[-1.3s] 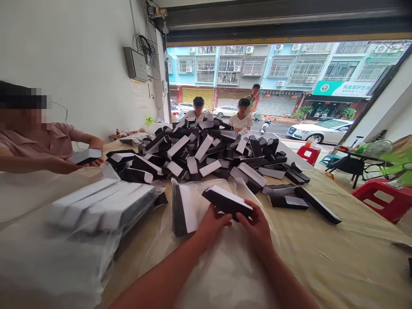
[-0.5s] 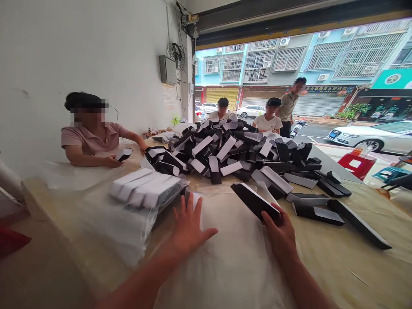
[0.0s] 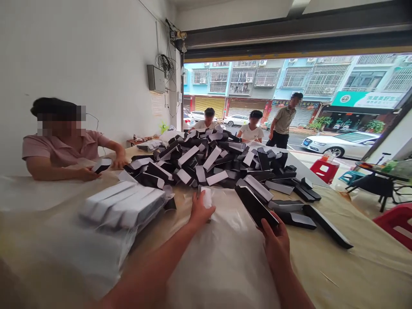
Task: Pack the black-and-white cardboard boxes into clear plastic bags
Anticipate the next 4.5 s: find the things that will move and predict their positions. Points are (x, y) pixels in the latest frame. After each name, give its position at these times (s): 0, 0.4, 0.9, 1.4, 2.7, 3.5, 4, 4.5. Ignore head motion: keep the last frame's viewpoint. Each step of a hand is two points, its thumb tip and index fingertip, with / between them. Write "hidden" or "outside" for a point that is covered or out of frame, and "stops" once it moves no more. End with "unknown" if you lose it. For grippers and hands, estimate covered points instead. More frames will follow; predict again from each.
black-and-white cardboard box: (257, 209) (246, 214) (245, 214) (239, 219) (235, 231) (230, 226) stops
left hand: (213, 208)/(204, 192) (209, 205)/(199, 188) (239, 217)/(238, 224) (215, 209)/(234, 224) (231, 227)/(237, 217) (230, 219)/(234, 219) stops
right hand: (264, 219)/(269, 213) (253, 221)/(260, 214) (253, 223)/(260, 215) (249, 229)/(254, 217) (249, 221)/(248, 208) (238, 221)/(240, 206) (239, 220)/(240, 208) (240, 220)/(241, 210)

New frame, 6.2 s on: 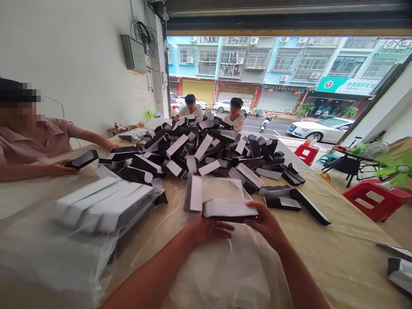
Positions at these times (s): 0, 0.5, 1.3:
black-and-white cardboard box: (230, 210) (250, 194) (251, 213)
clear plastic bag: (222, 247) (225, 232) (226, 234)
left hand: (219, 205)/(232, 219) (222, 277)/(224, 221) (216, 260)/(215, 234)
right hand: (246, 218)/(248, 206) (258, 205)/(263, 197) (269, 219)/(266, 205)

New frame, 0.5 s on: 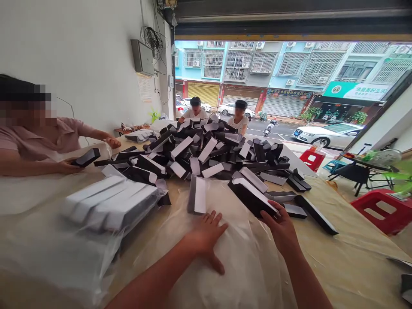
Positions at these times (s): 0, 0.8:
black-and-white cardboard box: (254, 199) (254, 218)
left hand: (224, 283)/(227, 225) (218, 265)/(217, 237)
right hand: (262, 211)/(267, 202) (273, 225)/(270, 211)

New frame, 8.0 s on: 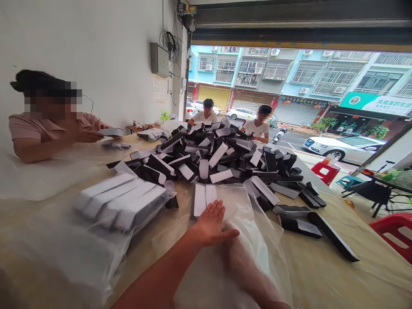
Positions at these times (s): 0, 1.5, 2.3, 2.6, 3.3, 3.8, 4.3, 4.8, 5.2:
clear plastic bag: (235, 227) (223, 225) stops
black-and-white cardboard box: (218, 155) (218, 155) (218, 155) (218, 155) (218, 155) (216, 158) (241, 180) (247, 200) (247, 200)
left hand: (239, 230)/(225, 206) (253, 226)/(252, 228) (249, 254)/(251, 235) (249, 246)/(249, 234) (248, 247)/(247, 235) (250, 249)/(247, 235) (248, 248)/(248, 233) (246, 249)/(248, 236) (249, 253)/(247, 236)
right hand: (216, 243)/(215, 225) (222, 228)/(221, 216) (260, 207)/(263, 200) (265, 205)/(268, 198) (229, 160)/(223, 153) (226, 156)/(215, 150) (256, 182)/(245, 171) (253, 170)/(250, 159) (236, 148)/(230, 144)

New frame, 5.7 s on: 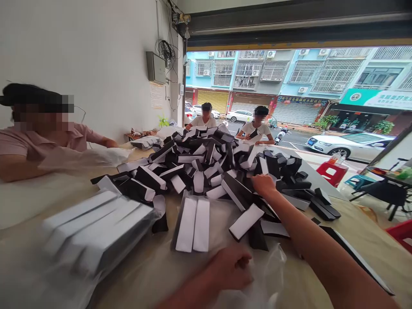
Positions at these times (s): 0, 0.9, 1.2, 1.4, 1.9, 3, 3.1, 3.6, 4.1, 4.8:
black-and-white cardboard box: (247, 221) (247, 221) (247, 221) (246, 221) (238, 224) (232, 235) (235, 237) (235, 245) (239, 242) (235, 246)
left hand: (249, 282)/(252, 264) (248, 276)/(247, 245) (248, 270)/(241, 228) (247, 265)/(240, 226) (244, 265)/(246, 250) (238, 242)/(237, 236) (240, 242)/(238, 237) (240, 245)/(234, 235) (244, 249)/(237, 235) (227, 227)/(240, 242)
right hand: (255, 180)/(253, 183) (252, 189)/(249, 177) (274, 206)/(264, 194) (258, 213)/(253, 204) (239, 202)/(242, 198) (240, 238)/(237, 239) (251, 235)/(247, 235) (244, 243)/(239, 231) (248, 236)/(246, 234) (267, 235)/(261, 230)

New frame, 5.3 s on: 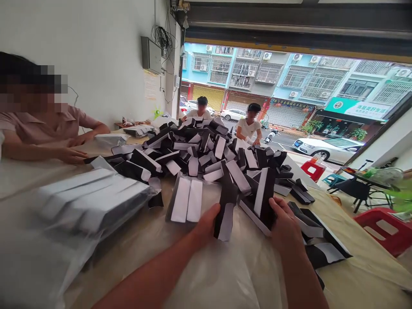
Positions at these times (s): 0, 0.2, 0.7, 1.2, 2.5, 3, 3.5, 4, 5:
black-and-white cardboard box: (265, 196) (258, 198) (245, 201) (247, 199) (238, 196) (237, 195) (235, 197) (234, 198) (230, 204)
left hand: (220, 203)/(227, 210) (224, 206)/(230, 209) (228, 210)/(232, 209) (226, 207)/(232, 209) (229, 210)/(233, 203) (225, 206)/(230, 200) (223, 204)/(229, 201) (222, 204)/(227, 200) (226, 206)/(228, 202)
right hand: (269, 198)/(267, 198) (266, 198)/(260, 197) (237, 207)/(242, 201) (241, 209)/(243, 195) (238, 207)/(242, 206) (234, 209)/(239, 202) (230, 210)/(236, 203) (227, 214)/(234, 205) (233, 211)/(232, 198)

